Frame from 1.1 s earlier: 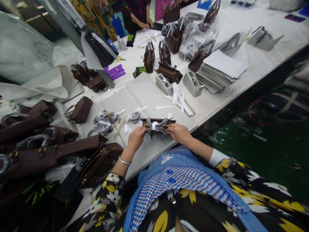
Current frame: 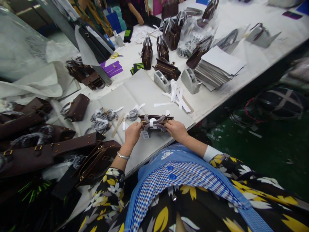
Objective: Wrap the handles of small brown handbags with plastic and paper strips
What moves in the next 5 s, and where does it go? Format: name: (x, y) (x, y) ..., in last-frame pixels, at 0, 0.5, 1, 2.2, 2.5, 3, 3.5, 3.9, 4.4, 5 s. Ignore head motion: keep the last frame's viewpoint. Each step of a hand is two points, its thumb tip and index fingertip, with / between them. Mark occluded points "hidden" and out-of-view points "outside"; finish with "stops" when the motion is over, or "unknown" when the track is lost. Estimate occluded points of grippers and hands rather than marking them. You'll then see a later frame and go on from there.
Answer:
small brown handbag: (155, 122) (156, 124) (156, 123) (155, 123) (156, 123) (157, 122) (160, 122) (161, 121) (160, 117) (158, 121)
left hand: (142, 129)/(142, 128) (147, 133)/(148, 127) (147, 129)/(147, 123) (146, 129)/(145, 122) (147, 128)/(145, 120) (151, 117)/(152, 110) (149, 116)/(152, 111) (150, 115)/(152, 109) (154, 106)/(156, 105) (156, 112)/(157, 111)
right hand: (166, 128)/(166, 128) (164, 134)/(163, 126) (165, 133)/(163, 122) (160, 120)/(159, 109) (156, 117)/(153, 109) (156, 110)/(153, 107) (156, 113)/(154, 115) (155, 106)/(155, 108) (154, 101)/(155, 103) (154, 105)/(155, 106)

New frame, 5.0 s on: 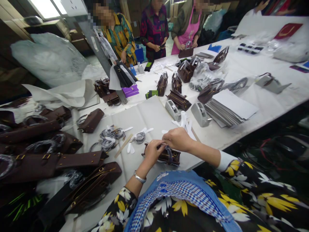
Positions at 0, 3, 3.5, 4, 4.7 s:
small brown handbag: (165, 155) (187, 90) stops
small brown handbag: (208, 93) (208, 93) (207, 86) (187, 90) (162, 142)
right hand: (164, 140)/(165, 140) (216, 76)/(221, 74) (214, 65)/(215, 67) (191, 78)/(191, 74) (172, 142)/(165, 133)

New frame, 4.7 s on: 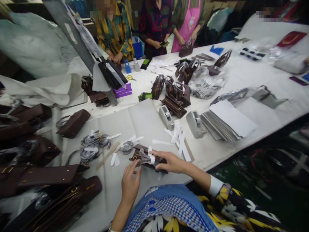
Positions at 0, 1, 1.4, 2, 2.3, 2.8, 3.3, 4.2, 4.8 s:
white paper strip: hidden hidden (177, 163) (150, 184) (150, 188) (180, 159) (180, 154) hidden hidden
left hand: (140, 167)/(138, 160) (134, 178)/(137, 172) (142, 171)/(144, 163) (145, 173)/(149, 170) (143, 175)/(147, 171) (139, 159)/(142, 151) (144, 155)/(149, 151) (138, 160)/(142, 157) (132, 156)/(133, 153)
right hand: (158, 164)/(152, 152) (189, 141)/(188, 140) (174, 158)/(176, 158) (179, 155)/(179, 155) (152, 186)/(150, 179) (175, 176)/(173, 173) (168, 167)/(165, 164) (163, 167)/(162, 164) (163, 168)/(161, 165)

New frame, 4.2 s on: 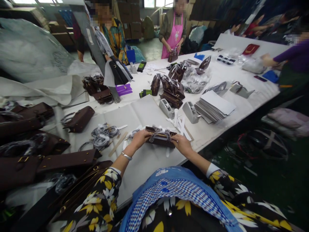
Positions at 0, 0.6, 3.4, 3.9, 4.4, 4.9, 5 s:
small brown handbag: (160, 137) (159, 136) (167, 123) stops
white paper strip: hidden hidden (183, 123) (174, 120) (180, 118) (188, 121) (187, 122)
left hand: (150, 137)/(153, 135) (144, 135)/(145, 134) unknown
right hand: (172, 140)/(170, 139) (171, 141)/(170, 140) (185, 124)/(183, 126) (183, 124)/(179, 127) (188, 118)/(182, 126) (191, 117)/(186, 123) (191, 118)/(185, 124)

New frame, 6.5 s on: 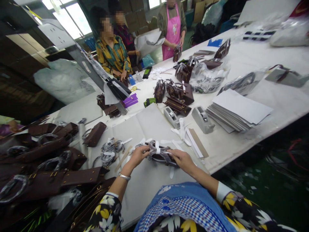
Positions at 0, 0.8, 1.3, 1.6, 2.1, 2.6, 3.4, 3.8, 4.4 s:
small brown handbag: (161, 155) (160, 153) (160, 153) (160, 153) (163, 151) (161, 149) (162, 152) (159, 154) (149, 149)
left hand: (151, 152)/(154, 150) (148, 146)/(151, 144) (146, 143)/(150, 143) (147, 142)/(150, 138) (161, 147)/(160, 142) (161, 143)/(159, 138) (160, 145)/(161, 145) (157, 146)/(159, 145) (160, 150)/(161, 146)
right hand: (172, 155)/(167, 152) (174, 153)/(169, 151) (175, 149)/(172, 149) (174, 149)/(173, 147) (158, 138)/(158, 139) (159, 135)/(158, 137) (157, 137)/(155, 140) (155, 142)/(151, 146) (155, 146)/(154, 149)

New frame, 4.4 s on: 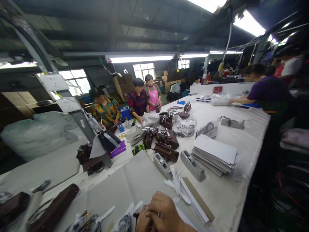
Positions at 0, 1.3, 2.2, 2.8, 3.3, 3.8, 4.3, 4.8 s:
small brown handbag: (141, 220) (176, 137) (182, 139) stops
small brown handbag: (166, 152) (166, 152) (166, 152) (166, 151) (159, 160) outside outside outside
white paper strip: hidden (183, 217) (183, 217) (183, 217) (183, 217) (183, 217) (182, 212) outside
right hand: (148, 212)/(147, 218) (175, 125)/(179, 129) (179, 129)/(181, 129) (168, 144)/(169, 144) (166, 151)/(165, 149) outside (186, 225)/(187, 224) outside

